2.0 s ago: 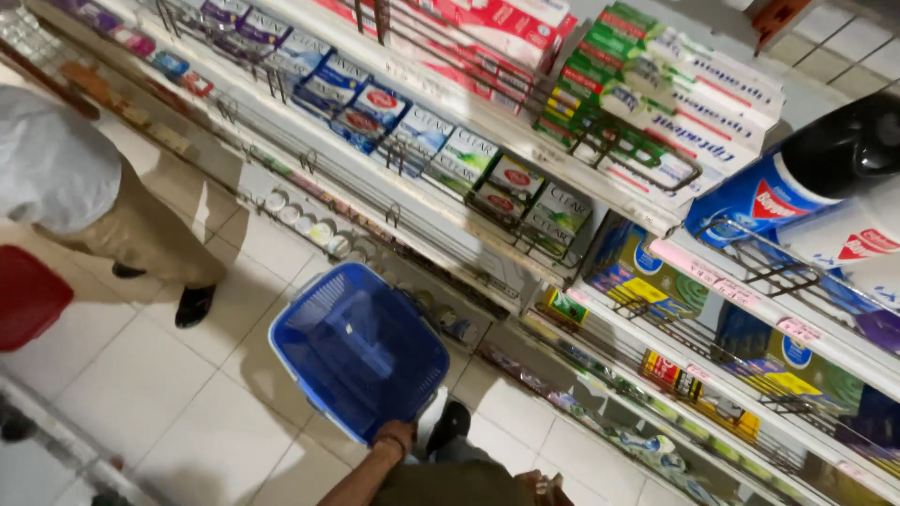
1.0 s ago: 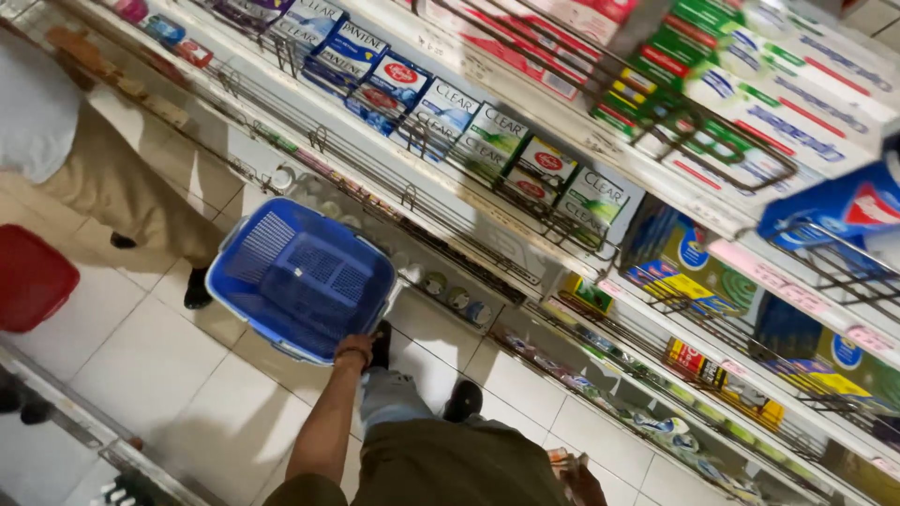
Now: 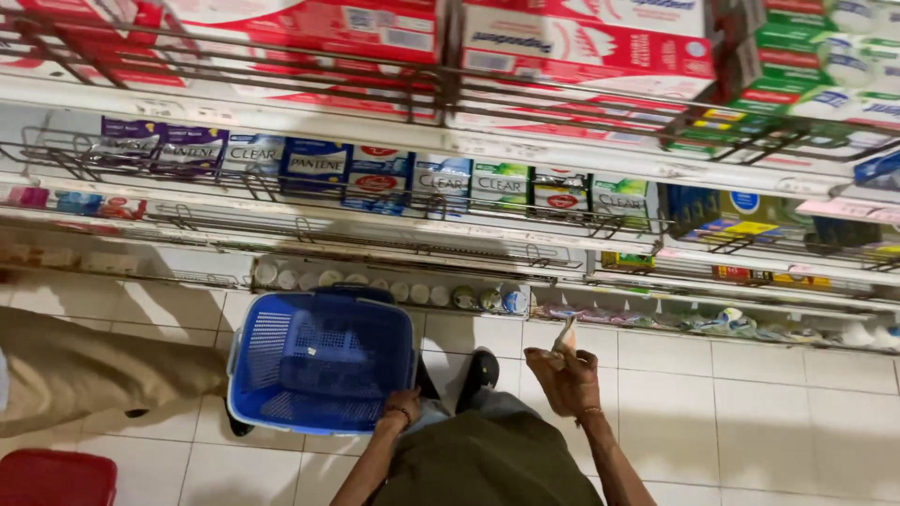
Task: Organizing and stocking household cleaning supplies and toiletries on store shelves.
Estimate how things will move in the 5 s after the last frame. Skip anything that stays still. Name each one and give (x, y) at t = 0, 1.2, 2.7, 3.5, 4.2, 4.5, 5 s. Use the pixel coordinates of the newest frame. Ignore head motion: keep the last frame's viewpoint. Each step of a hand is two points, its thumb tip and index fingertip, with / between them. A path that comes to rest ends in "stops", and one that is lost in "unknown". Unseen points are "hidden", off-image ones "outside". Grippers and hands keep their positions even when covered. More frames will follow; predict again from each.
blue plastic basket: (325, 361) (264, 348) stops
beige cleaning cloth: (562, 344) (506, 324) (525, 271) stops
bunch of Ciptadent toothpaste boxes: (823, 63) (823, 63) (823, 63) (823, 63) (823, 63) (832, 80) (836, 80)
left hand: (420, 395)/(422, 386) (424, 359)/(418, 342) (500, 273)/(488, 240) (605, 162)/(639, 93) (707, 141)/outside (695, 146)/outside (684, 151)/(763, 25)
right hand: (560, 363)/(565, 350) (531, 346)/(535, 325) (607, 310)/(607, 280) (859, 220)/outside (875, 180)/outside (834, 169)/outside (832, 154)/outside

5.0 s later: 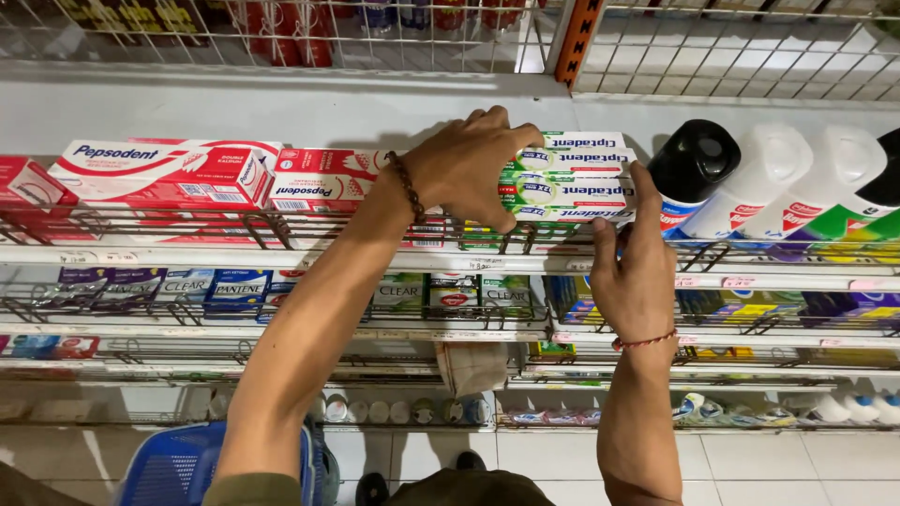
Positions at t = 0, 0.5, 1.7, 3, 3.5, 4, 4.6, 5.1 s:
bunch of Ciptadent toothpaste boxes: (567, 176) (595, 155) (296, 473) (315, 446) (266, 491) stops
left hand: (498, 235)/(530, 145) (507, 230)/(545, 133) outside/(271, 488) (340, 465)/(308, 464) (321, 367)/(320, 357) (508, 281)/(458, 198) (533, 168)/(477, 133) (509, 167)/(464, 154)
right hand: (599, 222)/(641, 164) (618, 219)/(672, 162) (325, 449)/(324, 407) (444, 436)/(458, 407) (503, 339)/(504, 318) (593, 257)/(632, 213) (556, 210)/(596, 157) (553, 200)/(587, 155)

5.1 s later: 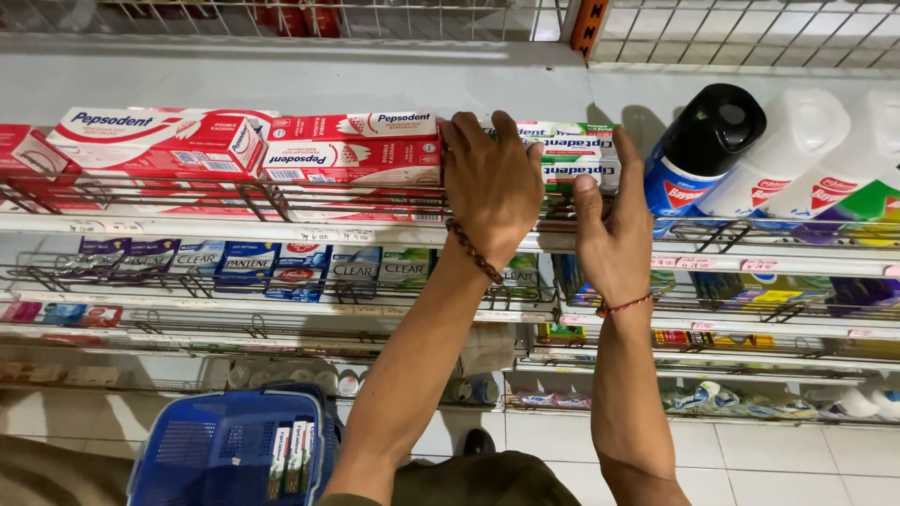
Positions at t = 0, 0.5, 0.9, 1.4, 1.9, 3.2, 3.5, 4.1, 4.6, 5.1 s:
bunch of Ciptadent toothpaste boxes: (548, 155) (544, 155) (551, 157) (557, 137) (560, 130) (621, 184) (620, 185) (610, 217) (496, 383) (359, 427)
left hand: (540, 143)/(495, 129) (551, 130)/(494, 119) (545, 129)/(498, 140) (547, 118)/(498, 114) (540, 116)/(491, 99) (596, 148)/(564, 100) (591, 155)/(564, 105) (595, 199)/(566, 134) (447, 482)/(439, 334) (345, 468)/(313, 414)
right hand: (584, 177)/(621, 131) (580, 172)/(612, 128) (580, 175)/(600, 135) (583, 163)/(620, 109) (577, 168)/(622, 92) (611, 253)/(696, 201) (602, 261)/(681, 206) (586, 294)/(663, 260) (560, 444)/(604, 384) (412, 442)/(408, 385)

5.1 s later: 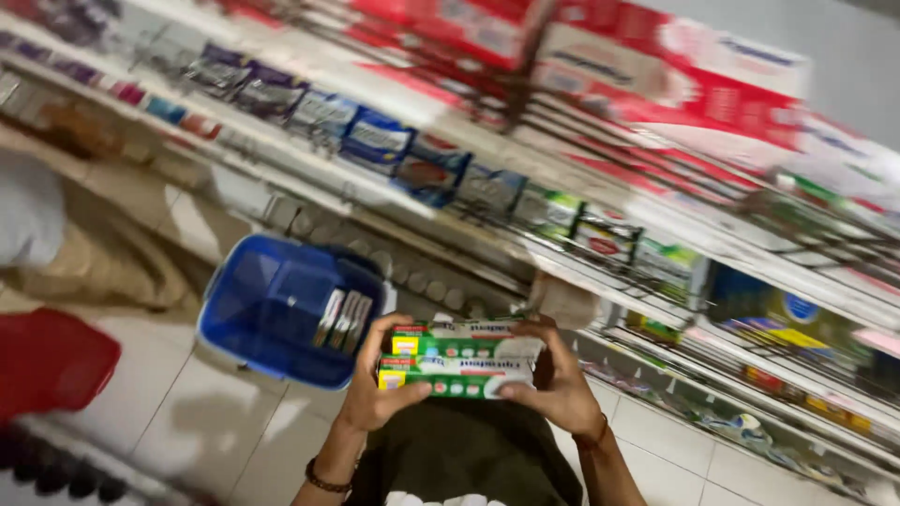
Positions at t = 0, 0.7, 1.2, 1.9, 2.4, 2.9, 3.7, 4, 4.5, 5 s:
bunch of Ciptadent toothpaste boxes: (458, 360) (298, 314) (361, 301) (364, 304) (334, 346) stops
bunch of Ciptadent toothpaste boxes: (844, 183) (844, 183) (844, 183) (844, 183) (844, 183) (844, 183) (893, 240) (895, 242) (872, 239) outside
left hand: (432, 391)/(412, 323) (300, 327)/(270, 322) (361, 305)/(368, 303) (382, 325)/(370, 319) (387, 290)/(391, 284) (538, 347)/(549, 339) (579, 410)/(583, 397) (582, 416)/(588, 402) (568, 411)/(573, 395) (553, 399)/(561, 385)
right hand: (504, 396)/(516, 337) (459, 342)/(468, 315) (493, 377)/(507, 360) (501, 378)/(513, 360) (664, 386)/(685, 361) outside outside (889, 304)/outside (883, 286)/outside outside

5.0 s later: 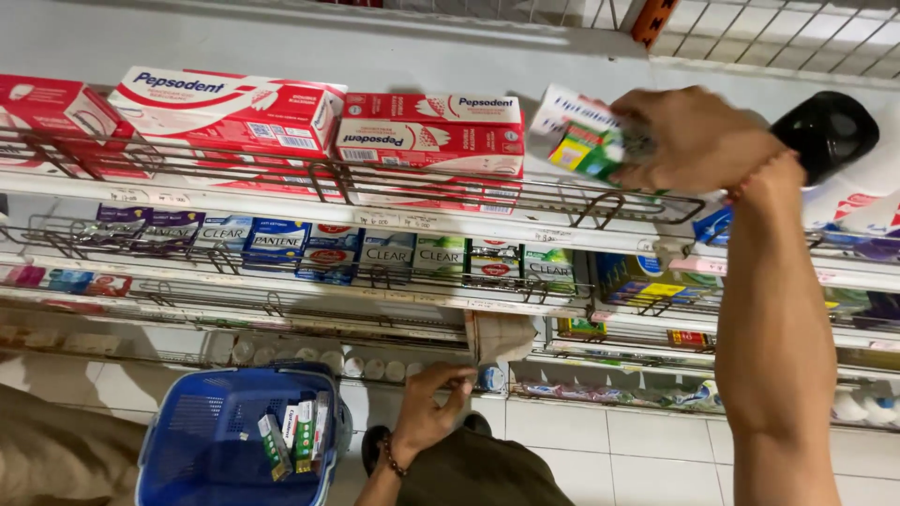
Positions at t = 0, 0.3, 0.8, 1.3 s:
bunch of Ciptadent toothpaste boxes: (598, 141) (643, 108) (431, 420) (412, 454)
left hand: (468, 384)/(472, 371) (461, 385)/(466, 371) (392, 389)/(383, 335) (386, 405)/(395, 387)
right hand: (623, 195)/(611, 129) (660, 187)/(678, 87) (442, 446)/(438, 388) (422, 489)/(408, 441)

